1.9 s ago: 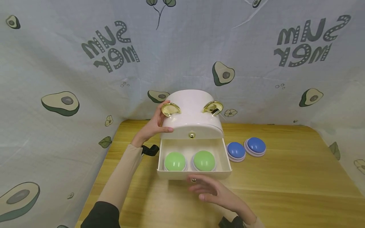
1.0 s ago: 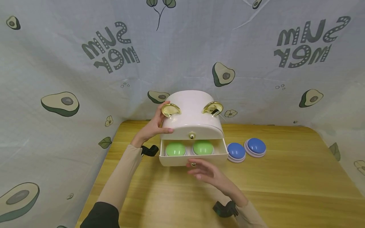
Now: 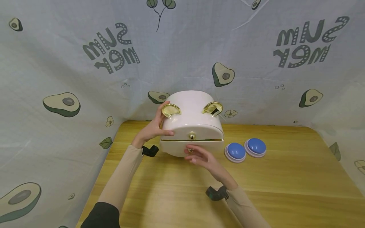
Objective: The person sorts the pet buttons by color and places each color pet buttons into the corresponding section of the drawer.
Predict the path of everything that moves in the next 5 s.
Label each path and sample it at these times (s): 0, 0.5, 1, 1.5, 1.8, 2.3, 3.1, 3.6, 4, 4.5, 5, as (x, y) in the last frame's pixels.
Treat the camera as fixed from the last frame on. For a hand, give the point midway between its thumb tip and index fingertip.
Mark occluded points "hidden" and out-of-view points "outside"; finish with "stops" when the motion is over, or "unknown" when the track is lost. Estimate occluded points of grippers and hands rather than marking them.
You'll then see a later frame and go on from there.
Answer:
white bottom drawer with gold knob: hidden (190, 153) (190, 153) (190, 153) (190, 153) (190, 153) (191, 154) (191, 154) (192, 159) (192, 164) (192, 168)
right hand: (196, 153) (195, 151) (196, 152) (203, 154) (203, 159) (198, 161) (197, 160) (197, 163) (198, 172) (199, 187) (199, 195)

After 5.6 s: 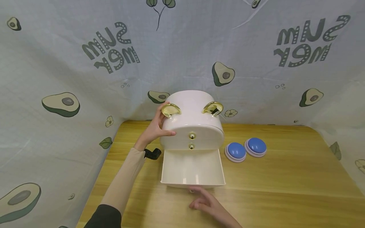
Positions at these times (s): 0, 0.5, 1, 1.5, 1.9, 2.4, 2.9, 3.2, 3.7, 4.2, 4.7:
right hand: (199, 197) (200, 199) (214, 189) (235, 164) (243, 155) (243, 151) (243, 150) (244, 149) (244, 150) (245, 150) (248, 151)

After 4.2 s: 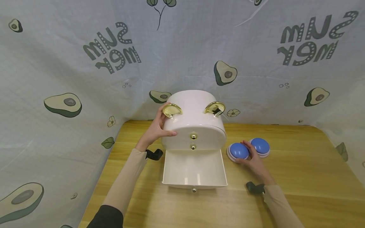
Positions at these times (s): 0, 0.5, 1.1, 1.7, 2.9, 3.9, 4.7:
blue pet button: (238, 152) (241, 153) (240, 151) (220, 161) (182, 167) (192, 173) (192, 173)
right hand: (247, 151) (251, 151) (252, 151) (232, 160) (189, 165) (185, 165) (195, 163)

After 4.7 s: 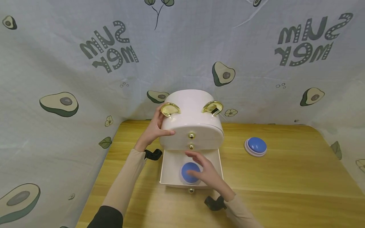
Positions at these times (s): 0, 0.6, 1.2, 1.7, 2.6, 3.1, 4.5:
blue pet button: (256, 146) (256, 146) (256, 146) (256, 146) (256, 146) (256, 146) (248, 146)
right hand: (193, 163) (217, 156) (251, 146) (262, 143) (266, 143) (265, 143) (259, 145)

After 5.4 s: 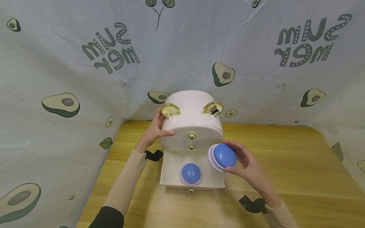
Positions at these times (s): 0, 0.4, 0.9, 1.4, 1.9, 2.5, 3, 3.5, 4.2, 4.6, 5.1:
blue pet button: (223, 157) (200, 164) (178, 168) (171, 168) (172, 166) stops
right hand: (234, 156) (209, 164) (187, 167) (180, 168) (181, 167) (188, 165) (198, 167) (200, 187) (199, 200) (198, 204) (196, 201)

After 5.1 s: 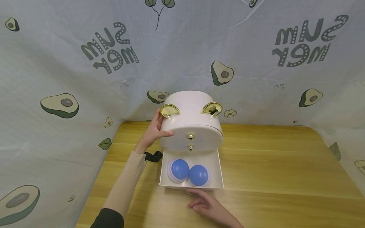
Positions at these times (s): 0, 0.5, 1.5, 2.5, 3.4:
white bottom drawer with gold knob: (191, 170) (191, 168) (189, 163) (191, 157) (190, 154)
right hand: (197, 201) (197, 196) (194, 183) (195, 168) (193, 161)

